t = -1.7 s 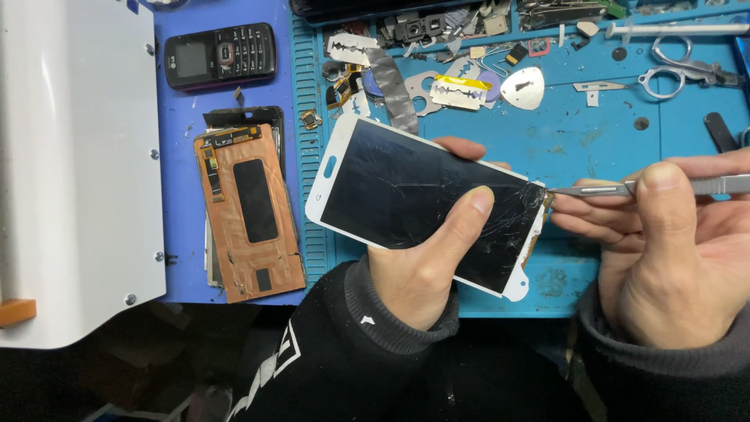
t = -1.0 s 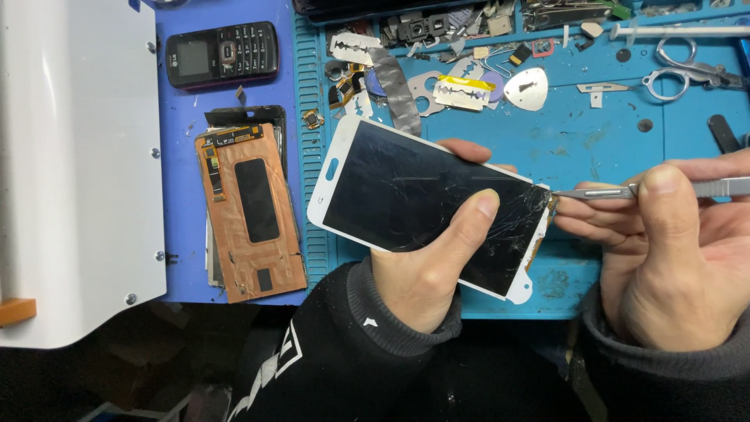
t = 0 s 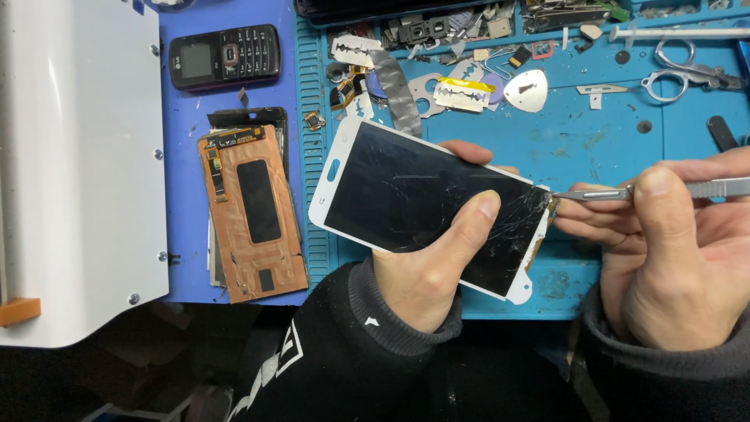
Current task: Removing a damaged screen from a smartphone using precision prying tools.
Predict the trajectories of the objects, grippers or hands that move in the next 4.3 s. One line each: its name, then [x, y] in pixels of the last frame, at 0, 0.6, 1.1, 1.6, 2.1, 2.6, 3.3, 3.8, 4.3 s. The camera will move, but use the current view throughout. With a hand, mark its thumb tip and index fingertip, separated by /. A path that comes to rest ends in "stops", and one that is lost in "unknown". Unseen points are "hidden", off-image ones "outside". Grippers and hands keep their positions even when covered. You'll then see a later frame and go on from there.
metal scalpel: [668, 191] [671, 192] [671, 193] [675, 186] [674, 187] [674, 177] [677, 174] [684, 175] [669, 179]
right hand: [664, 173]/[678, 156] [668, 173]/[678, 157] [665, 178]/[682, 157] [672, 173]/[672, 158] [674, 168]/[674, 157] [678, 173]/[690, 155] [668, 165]/[653, 171] [697, 166]/[671, 158] [668, 175]/[667, 163]

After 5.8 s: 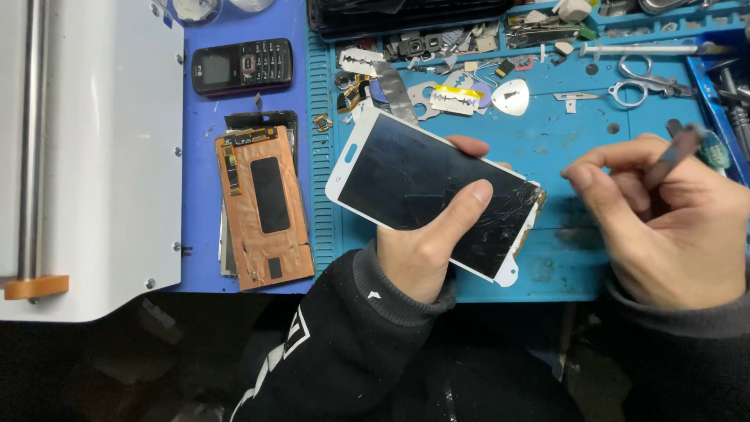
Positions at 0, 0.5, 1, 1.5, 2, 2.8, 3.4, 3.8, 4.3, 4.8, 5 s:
metal scalpel: [668, 162] [664, 171] [661, 179] [651, 226] [631, 262] [624, 277] [632, 281] [625, 281] [638, 280] [623, 284] [624, 288]
right hand: [579, 178]/[582, 175] [602, 150]/[584, 165] [635, 173]/[683, 147] [585, 210]/[638, 192] [577, 244]/[587, 222] [581, 268]/[572, 231] [589, 277]/[580, 229] [586, 268]/[572, 228] [596, 262]/[593, 224] [579, 270]/[574, 232] [579, 272]/[581, 232]

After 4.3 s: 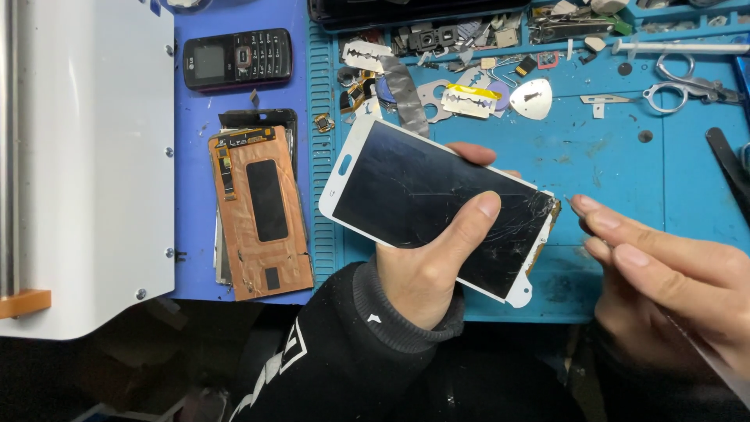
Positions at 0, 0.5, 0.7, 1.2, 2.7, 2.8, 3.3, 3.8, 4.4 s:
metal scalpel: [659, 306] [642, 309] [642, 314] [680, 299] [674, 279] [671, 279] [668, 283] [673, 257] [676, 278]
right hand: [611, 279]/[613, 243] [592, 287]/[590, 249] [592, 291]/[599, 252] [613, 247]/[653, 248] [609, 240]/[652, 236] [601, 240]/[637, 241] [597, 248]/[613, 250] [601, 190]/[626, 209] [613, 242]/[642, 239]

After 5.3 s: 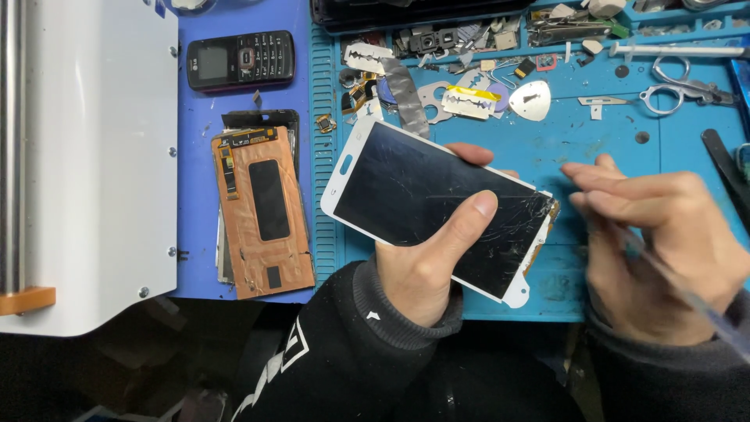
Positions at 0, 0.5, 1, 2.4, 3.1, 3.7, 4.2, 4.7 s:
cracked white smartphone screen: [436, 210] [432, 208] [419, 201] [457, 202] [463, 202] [464, 202] [457, 198] [455, 200]
metal scalpel: [668, 274] [603, 293] [681, 243] [670, 174] [668, 177] [665, 178] [665, 176] [679, 188]
left hand: [490, 207]/[482, 160] [486, 205]/[478, 159] [469, 194]/[451, 141] [509, 207]/[506, 156] [516, 210]/[521, 162] [516, 207]/[518, 163] [512, 206]/[508, 158] [507, 206]/[508, 160]
right hand: [582, 198]/[611, 202] [539, 216]/[551, 223] [599, 197]/[651, 184] [637, 177]/[669, 146] [638, 184]/[663, 153] [626, 186]/[647, 165] [628, 197]/[641, 163] [662, 188]/[683, 159]

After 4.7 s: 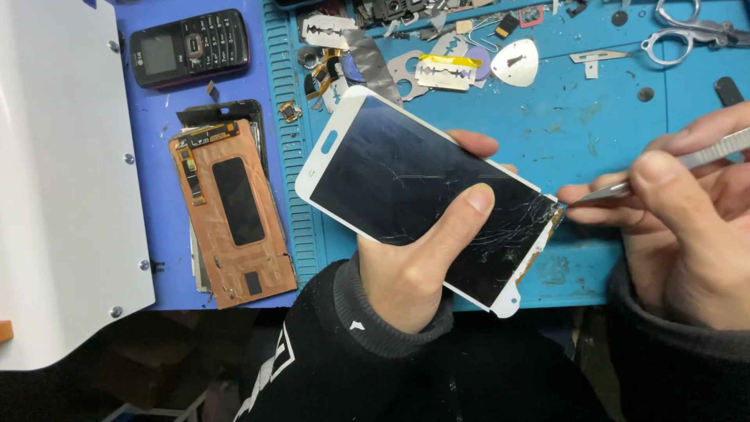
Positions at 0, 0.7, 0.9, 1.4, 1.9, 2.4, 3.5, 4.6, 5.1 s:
cracked white smartphone screen: [425, 199] [428, 200] [430, 200] [427, 199] [426, 197] [428, 197] [429, 199] [425, 199] [410, 202]
metal scalpel: [680, 165] [670, 170] [667, 165] [657, 167] [672, 168] [657, 171] [666, 170] [664, 172] [665, 194]
left hand: [482, 203]/[481, 151] [484, 208]/[487, 154] [491, 209]/[488, 153] [490, 208]/[491, 156] [482, 199]/[481, 147] [483, 202]/[484, 153] [487, 210]/[491, 156] [479, 202]/[476, 151] [459, 193]/[454, 141]
right hand: [661, 167]/[685, 131] [637, 167]/[659, 146] [634, 171]/[653, 148] [614, 176]/[624, 166] [641, 165]/[669, 139] [619, 172]/[652, 150] [624, 173]/[649, 157] [626, 169]/[659, 145] [629, 187]/[598, 190]

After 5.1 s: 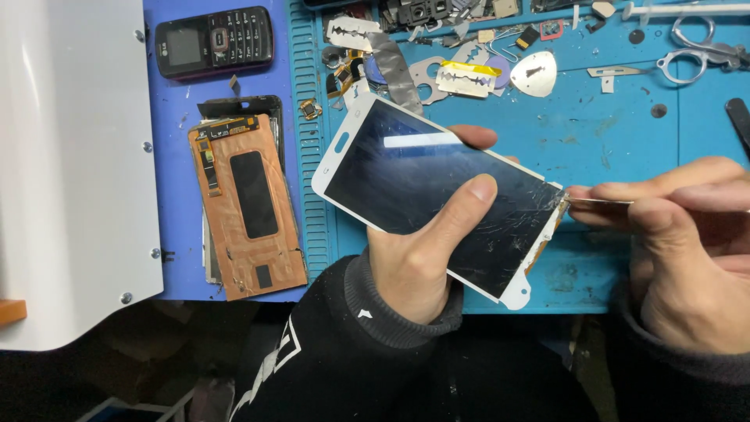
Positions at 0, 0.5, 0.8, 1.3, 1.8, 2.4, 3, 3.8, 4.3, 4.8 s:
metal scalpel: [686, 205] [683, 253] [636, 319] [646, 310] [632, 325] [639, 309] [631, 321] [634, 321] [623, 318] [647, 313]
right hand: [649, 196]/[616, 199] [646, 232]/[692, 226] [596, 303]/[593, 277] [603, 325]/[610, 287] [613, 308]/[595, 273] [605, 296]/[596, 290] [599, 314]/[588, 294] [608, 312]/[598, 287] [590, 321]/[584, 304] [612, 339]/[612, 292]

